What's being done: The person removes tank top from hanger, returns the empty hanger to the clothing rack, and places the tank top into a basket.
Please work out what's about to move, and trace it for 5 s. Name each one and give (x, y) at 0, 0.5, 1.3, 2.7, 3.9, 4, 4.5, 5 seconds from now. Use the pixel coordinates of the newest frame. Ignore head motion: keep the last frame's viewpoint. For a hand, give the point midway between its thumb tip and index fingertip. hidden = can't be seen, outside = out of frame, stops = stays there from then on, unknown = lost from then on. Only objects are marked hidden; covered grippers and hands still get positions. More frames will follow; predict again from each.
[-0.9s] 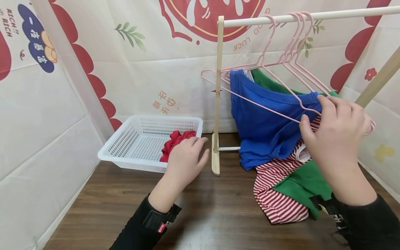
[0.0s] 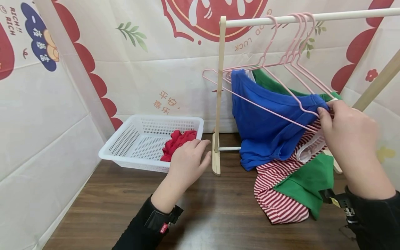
blue tank top: (271, 119) (270, 119) (271, 116) (277, 124) (275, 141) (275, 141) (278, 147) (281, 151)
pink plastic hanger: (288, 83) (284, 83) (289, 79) (297, 92) (290, 119) (290, 119) (293, 128) (294, 134)
right hand: (334, 109) (332, 105) (337, 102) (350, 125) (345, 144) (346, 144) (350, 151) (351, 157)

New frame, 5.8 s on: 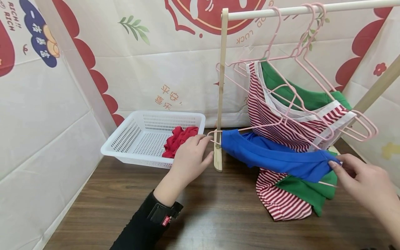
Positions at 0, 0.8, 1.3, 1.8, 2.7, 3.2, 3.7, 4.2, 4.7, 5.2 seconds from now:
blue tank top: (278, 158) (266, 158) (257, 162) (251, 161) (247, 157) (242, 159) (241, 157) (240, 156) (242, 155) (245, 156)
pink plastic hanger: (281, 140) (266, 146) (254, 151) (249, 146) (245, 141) (247, 145) (248, 143) (251, 143) (256, 142) (262, 143)
left hand: (218, 144) (227, 146) (218, 154) (212, 157) (202, 151) (202, 150) (207, 148) (210, 147) (210, 150) (205, 146)
right hand: (339, 162) (318, 163) (309, 162) (305, 156) (302, 147) (286, 143) (278, 136) (275, 136) (282, 136) (291, 137)

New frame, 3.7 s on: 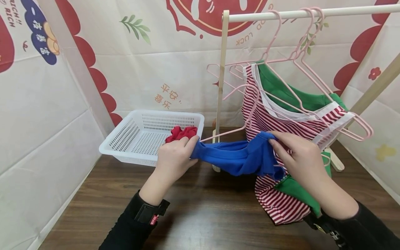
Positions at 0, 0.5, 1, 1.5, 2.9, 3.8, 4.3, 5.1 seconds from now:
blue tank top: (239, 157) (239, 156) (240, 155) (243, 156) (252, 153) (248, 160) (246, 162) (245, 165)
pink plastic hanger: (247, 144) (249, 144) (254, 143) (260, 144) (273, 140) (262, 143) (257, 145) (243, 142)
left hand: (205, 148) (209, 147) (208, 149) (203, 145) (208, 139) (204, 144) (201, 145) (189, 137)
right hand: (276, 137) (274, 137) (280, 137) (289, 138) (299, 138) (288, 140) (280, 141) (279, 144)

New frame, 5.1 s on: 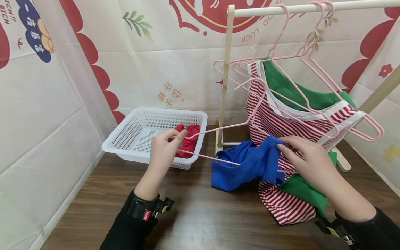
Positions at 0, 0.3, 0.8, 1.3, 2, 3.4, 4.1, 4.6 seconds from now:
blue tank top: (249, 165) (249, 165) (250, 166) (250, 167) (252, 167) (252, 172) stops
pink plastic hanger: (248, 141) (243, 139) (236, 136) (229, 135) (216, 133) (231, 139) (245, 140) (266, 132)
left hand: (191, 136) (187, 136) (180, 134) (174, 135) (163, 137) (176, 139) (178, 136) (180, 136)
right hand: (285, 143) (286, 146) (292, 148) (294, 149) (299, 151) (287, 152) (305, 156) (329, 156)

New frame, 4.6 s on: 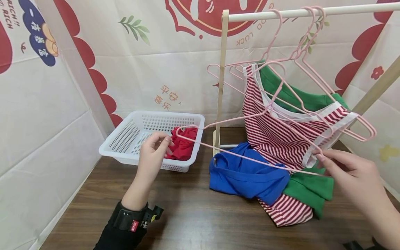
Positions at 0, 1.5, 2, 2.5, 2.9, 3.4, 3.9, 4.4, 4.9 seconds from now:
pink plastic hanger: (262, 133) hidden hidden (303, 94) (286, 89) (269, 84) (261, 84) (254, 87) (254, 88)
left hand: (177, 139) (201, 150) (204, 153) (209, 156) (213, 157) (218, 157) (222, 159) stops

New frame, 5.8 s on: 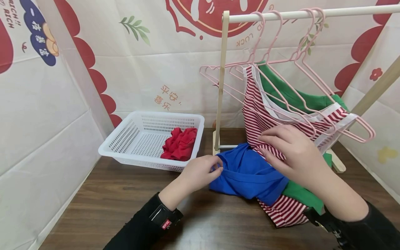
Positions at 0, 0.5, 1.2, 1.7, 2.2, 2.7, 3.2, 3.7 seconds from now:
blue tank top: (248, 174) (248, 174) (245, 172) (246, 172) (250, 171) (238, 163) (220, 153) hidden
left hand: (228, 168) (232, 179) (225, 187) (225, 178) (228, 157) (216, 136) (206, 118) unknown
right hand: (266, 146) (260, 161) (260, 175) (262, 169) (268, 156) (272, 151) (270, 151) unknown

